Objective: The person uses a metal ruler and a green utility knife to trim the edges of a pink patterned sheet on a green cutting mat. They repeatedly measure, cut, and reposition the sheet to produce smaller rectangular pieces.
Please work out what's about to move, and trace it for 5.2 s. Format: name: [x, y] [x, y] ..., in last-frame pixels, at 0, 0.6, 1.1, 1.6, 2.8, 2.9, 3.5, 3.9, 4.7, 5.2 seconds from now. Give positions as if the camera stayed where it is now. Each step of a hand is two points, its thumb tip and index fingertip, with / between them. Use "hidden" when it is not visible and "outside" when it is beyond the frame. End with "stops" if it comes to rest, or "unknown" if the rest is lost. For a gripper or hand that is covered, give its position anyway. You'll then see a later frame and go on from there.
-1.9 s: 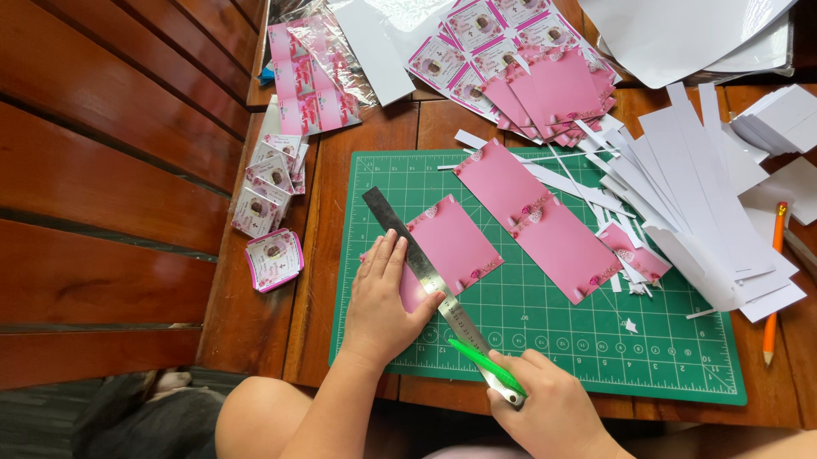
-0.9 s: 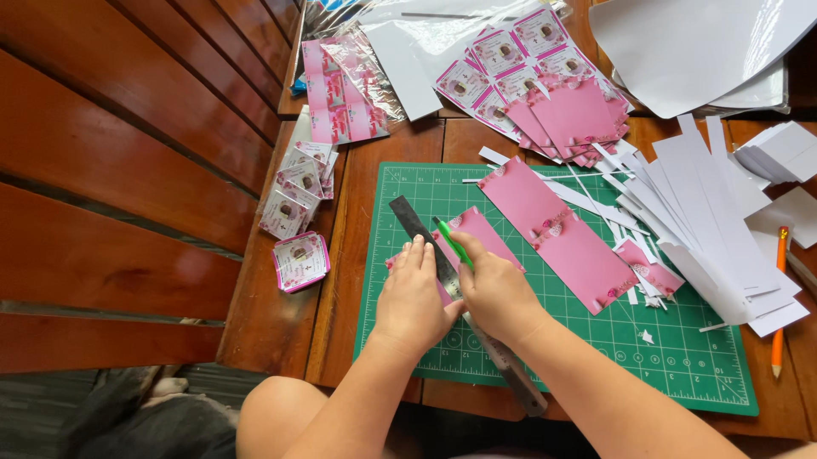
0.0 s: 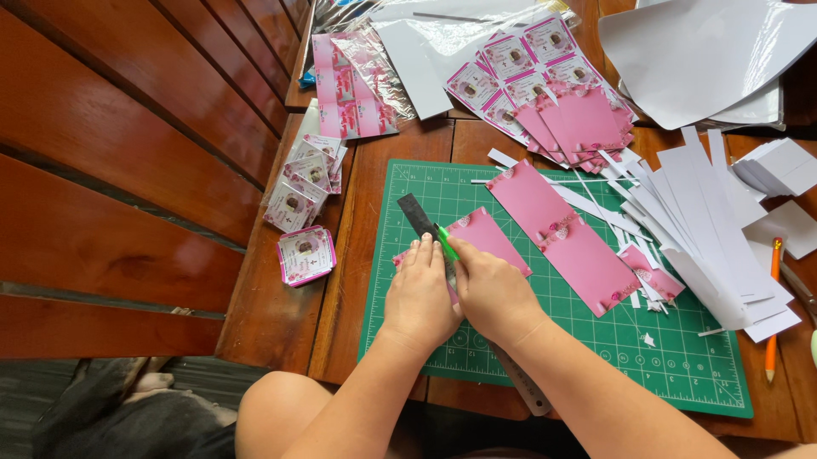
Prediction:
green utility knife: [448, 247] [505, 334] [555, 266] [516, 244] [536, 257] [542, 245] [599, 179] [581, 210] [503, 361] [518, 359]
pink patterned card: [431, 278] [431, 277] [432, 280] [428, 283] [447, 242] [451, 242] [560, 125] stops
pink patterned card: [486, 242] [486, 242] [486, 242] [487, 249] [488, 241] [492, 239] [576, 120] stops
long pink patterned sheet: [562, 236] [562, 236] [562, 236] [562, 236] [562, 236] [562, 236] [562, 236] [560, 233] [424, 238] [368, 233]
left hand: [459, 297]/[435, 246] [478, 307]/[434, 241] [452, 312]/[396, 247] [441, 302]/[393, 262] [431, 236]/[414, 243] [441, 240]/[416, 242] [431, 238]/[399, 224] [439, 248]/[414, 231] [357, 251]/[337, 206] [294, 274]/[268, 245]
right hand: [460, 265]/[447, 239] [522, 352]/[505, 319] [563, 307]/[553, 278] [492, 298]/[535, 265] [526, 258]/[515, 254] [506, 267]/[515, 242] [571, 220]/[612, 203] [558, 268]/[598, 225] [495, 403]/[515, 350] [550, 391]/[547, 359]

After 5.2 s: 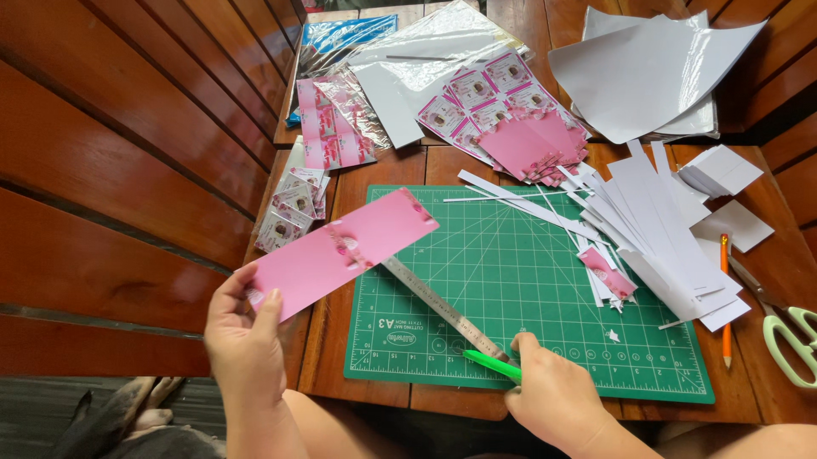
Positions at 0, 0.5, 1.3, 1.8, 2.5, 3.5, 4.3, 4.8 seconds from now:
metal ruler: [443, 307] [476, 303] [460, 289] [457, 294] stops
green utility knife: [493, 365] [548, 345] [514, 376] [503, 393] [500, 395] [499, 396] [494, 401] [495, 401]
long pink patterned sheet: [343, 252] [308, 285] [453, 271] [458, 268] [466, 263] stops
left hand: [276, 293]/[253, 268] [237, 332]/[213, 305] [420, 311]/[383, 279] [457, 300]/[428, 254] [458, 296]/[435, 257] stops
right hand: [523, 392]/[520, 362] [548, 365]/[548, 379] [537, 372]/[531, 363] [526, 385]/[513, 369] [517, 392]/[513, 381] [524, 398]/[512, 377] [517, 404]/[512, 380] [520, 404]/[509, 378]

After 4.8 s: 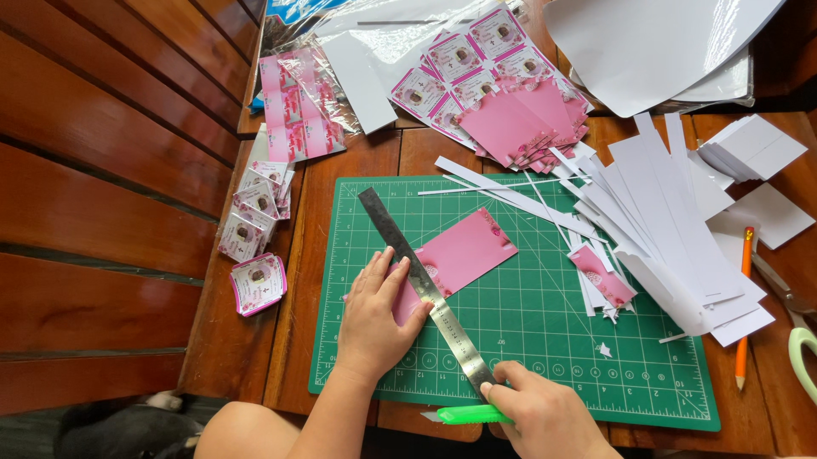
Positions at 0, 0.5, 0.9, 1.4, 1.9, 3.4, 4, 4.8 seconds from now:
green utility knife: [472, 414] [472, 415] [470, 414] [477, 405] [438, 261] [496, 326] [443, 222] [437, 220]
long pink patterned sheet: [435, 268] [436, 268] [434, 267] [433, 267] [432, 268] [430, 272] [426, 280] [357, 316]
left hand: [429, 303]/[408, 259] [429, 303]/[407, 259] [429, 303]/[406, 259] [434, 306]/[405, 256] [437, 313]/[406, 259] [434, 310]/[403, 256] [389, 335]/[347, 297] [324, 316]/[315, 315]
right hand: [500, 418]/[489, 389] [497, 421]/[489, 393] [499, 422]/[491, 392] [488, 423]/[488, 396] [436, 279]/[431, 239] [508, 348]/[496, 316] [476, 280]/[453, 215] [443, 246]/[430, 255]

